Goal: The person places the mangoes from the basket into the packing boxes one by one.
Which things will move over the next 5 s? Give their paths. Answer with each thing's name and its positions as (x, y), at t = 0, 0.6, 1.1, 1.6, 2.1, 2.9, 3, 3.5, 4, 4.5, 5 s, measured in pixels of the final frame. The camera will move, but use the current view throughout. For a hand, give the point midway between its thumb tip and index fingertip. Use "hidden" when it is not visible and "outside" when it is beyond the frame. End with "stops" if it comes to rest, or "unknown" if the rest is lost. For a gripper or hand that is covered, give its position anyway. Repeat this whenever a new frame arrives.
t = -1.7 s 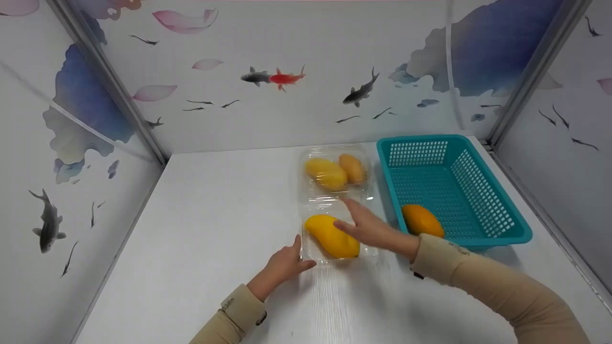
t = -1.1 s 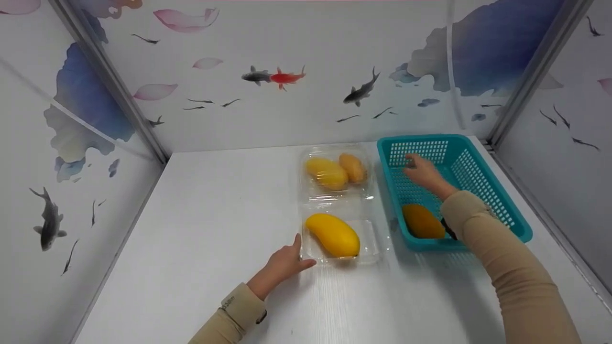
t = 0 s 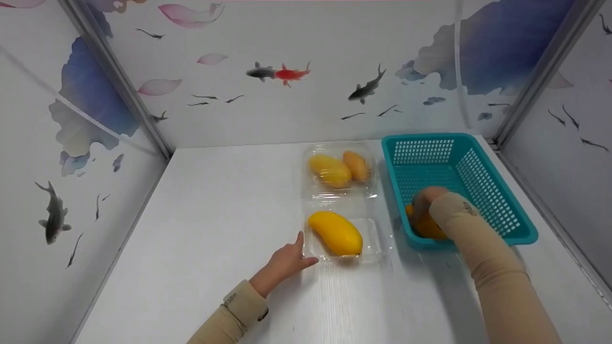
orange mango: (427, 221) (419, 199) (412, 182) (371, 208) (364, 223) (364, 229) (364, 229) (365, 230) (359, 231) stops

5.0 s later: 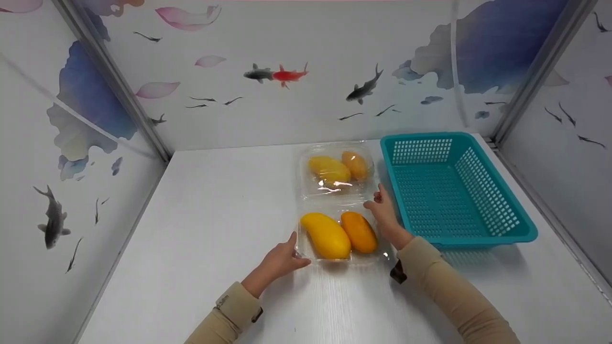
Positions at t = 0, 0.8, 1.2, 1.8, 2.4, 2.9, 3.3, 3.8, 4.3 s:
right hand: (377, 195) (377, 195) (381, 207) (383, 241) (388, 242) (385, 245) (384, 246) (384, 245) (385, 241)

